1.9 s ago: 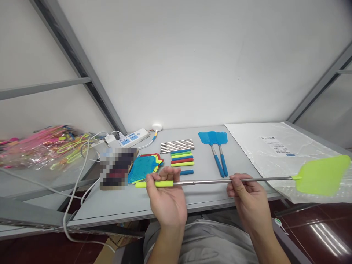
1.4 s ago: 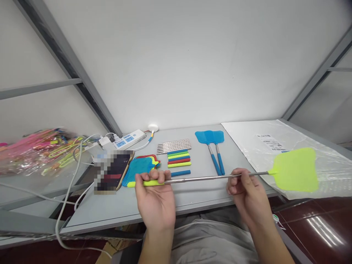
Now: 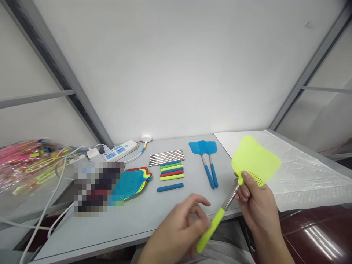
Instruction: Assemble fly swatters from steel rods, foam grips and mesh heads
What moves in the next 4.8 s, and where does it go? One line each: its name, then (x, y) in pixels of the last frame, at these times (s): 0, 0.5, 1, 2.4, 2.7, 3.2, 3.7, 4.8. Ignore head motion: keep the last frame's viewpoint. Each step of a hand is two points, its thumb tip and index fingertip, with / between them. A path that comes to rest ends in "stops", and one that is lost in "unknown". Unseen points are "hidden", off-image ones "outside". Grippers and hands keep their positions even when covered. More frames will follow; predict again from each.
neon yellow fly swatter: (238, 186) (220, 172) (208, 155) (209, 160) (209, 160) (209, 156) (218, 154) (208, 154)
left hand: (208, 216)/(210, 211) (221, 192)/(222, 210) (214, 182)/(213, 184) (215, 189)/(212, 171) (214, 190)/(210, 169) (222, 182)/(213, 169) (220, 185)/(212, 170) (212, 184)/(211, 172)
right hand: (241, 171)/(242, 180) (216, 179)/(222, 194) (210, 156)/(213, 168) (215, 167)/(218, 174) (214, 163)/(219, 170) (207, 155)/(211, 161) (217, 146)/(221, 152) (206, 150)/(211, 155)

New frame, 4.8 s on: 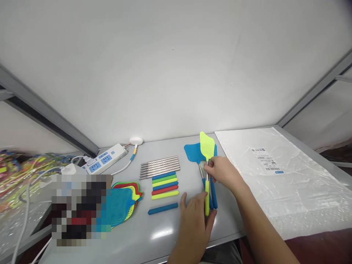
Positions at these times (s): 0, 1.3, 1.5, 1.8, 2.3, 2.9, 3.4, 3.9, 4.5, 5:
neon yellow fly swatter: (207, 170) (205, 168) (205, 168) (206, 168) (206, 169) (208, 179) stops
blue foam grip: (163, 209) (163, 209) (163, 209) (163, 209) (163, 209) (163, 209) (163, 209) (167, 221) (156, 230) (148, 254)
telescopic steel rod: hidden hidden hidden hidden hidden hidden hidden (162, 163) (157, 152) (194, 218)
left hand: (210, 210)/(210, 195) (217, 207)/(215, 210) (217, 209)/(216, 210) (216, 210)/(215, 211) (217, 210)/(213, 213) (192, 217)/(189, 222) (163, 223)/(161, 216) (164, 226)/(163, 223) (157, 230)/(155, 232) (150, 254)/(159, 252)
right hand: (206, 165)/(210, 172) (207, 175)/(209, 175) (207, 176)/(209, 176) (207, 176)/(208, 176) (211, 174)/(213, 172) (209, 185)/(210, 186) (170, 191)/(172, 188) (162, 161)/(164, 163) (162, 155)/(163, 155) (176, 209)/(175, 214)

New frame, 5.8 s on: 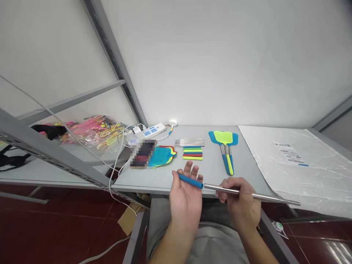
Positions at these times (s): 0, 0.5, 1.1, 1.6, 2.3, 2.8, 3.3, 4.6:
blue foam grip: (190, 181) (199, 184) (205, 195) (220, 212) (203, 208) (202, 212) (221, 197) hidden
telescopic steel rod: (250, 195) (266, 198) (273, 200) (269, 205) (247, 205) (241, 209) (249, 194) (221, 174)
left hand: (175, 171)/(181, 173) (190, 178)/(191, 184) (204, 195)/(207, 197) (220, 214)/(223, 217) (174, 191)/(198, 184) (162, 200)/(196, 188) (199, 193)/(206, 188) (211, 182)/(215, 177)
right hand: (244, 184)/(226, 189) (255, 185)/(240, 192) (259, 185)/(245, 198) (241, 194)/(231, 204) (256, 179)/(244, 198) (240, 184)/(235, 211) (252, 174)/(252, 194) (209, 163)/(213, 181)

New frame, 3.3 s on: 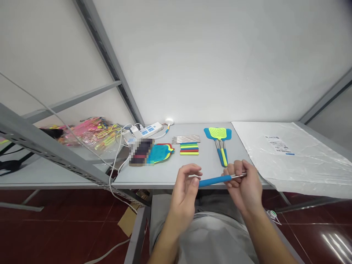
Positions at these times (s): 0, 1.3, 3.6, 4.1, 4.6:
telescopic steel rod: (237, 176) (214, 162) hidden (135, 164) (153, 159)
blue mesh swatter head: (159, 153) (159, 153) (159, 153) (156, 157) (198, 137)
left hand: (194, 177)/(200, 174) (205, 171)/(209, 166) unknown
right hand: (241, 160)/(240, 177) (202, 152)/(206, 168) (171, 146)/(166, 142) (160, 164)/(157, 157) (201, 143)/(200, 141)

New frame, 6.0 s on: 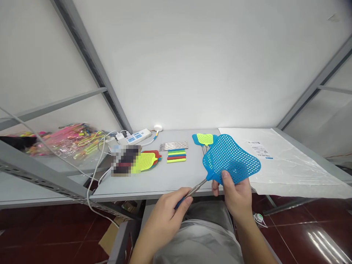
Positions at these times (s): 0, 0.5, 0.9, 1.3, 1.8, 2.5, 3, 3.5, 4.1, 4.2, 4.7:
blue foam grip: (180, 202) (181, 204) (181, 207) hidden hidden hidden (99, 198) (143, 190) (106, 189) (103, 186) (53, 217)
telescopic steel rod: (196, 188) (197, 189) (197, 191) (194, 192) (191, 198) (201, 185) (196, 179) (250, 178) (218, 179) (203, 178) (178, 186)
blue mesh swatter head: (230, 160) (229, 161) (229, 162) (222, 164) (217, 171) (256, 163) (308, 163) outside (344, 177) (324, 174) (291, 166)
left hand: (191, 198)/(196, 193) (193, 199)/(200, 191) (194, 200)/(200, 193) (192, 197)/(197, 201) (195, 200)/(196, 205) (177, 199)/(172, 208) (138, 191)/(138, 190) (171, 188)/(172, 188) (137, 186)/(142, 185) (126, 184)/(131, 183) (148, 186)/(155, 179)
right hand: (222, 171)/(219, 183) (219, 173)/(217, 185) (215, 176)/(221, 190) (209, 176)/(216, 189) (195, 186)/(195, 192) (226, 166)/(233, 178) (266, 158)/(275, 172) (223, 168)/(227, 187) (230, 167)/(237, 187) (238, 163)/(243, 183) (231, 163)/(232, 182)

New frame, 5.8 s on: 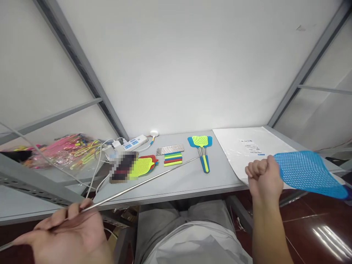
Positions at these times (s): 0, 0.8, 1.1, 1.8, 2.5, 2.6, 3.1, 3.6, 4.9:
telescopic steel rod: (154, 177) (153, 186) (157, 187) (159, 190) (135, 191) (134, 194) (135, 207) (134, 205) (137, 201)
blue mesh swatter head: (308, 172) (253, 160) (254, 159) (258, 160) (245, 171) (245, 170) (244, 169) (237, 169) (239, 162)
right hand: (263, 154)/(262, 174) (248, 154)/(224, 149) (247, 157)/(221, 155) (244, 158)/(220, 161) (225, 165)/(204, 168) (225, 165)/(204, 168) (225, 166)/(204, 169) (219, 167)/(200, 168) (224, 168)/(211, 171)

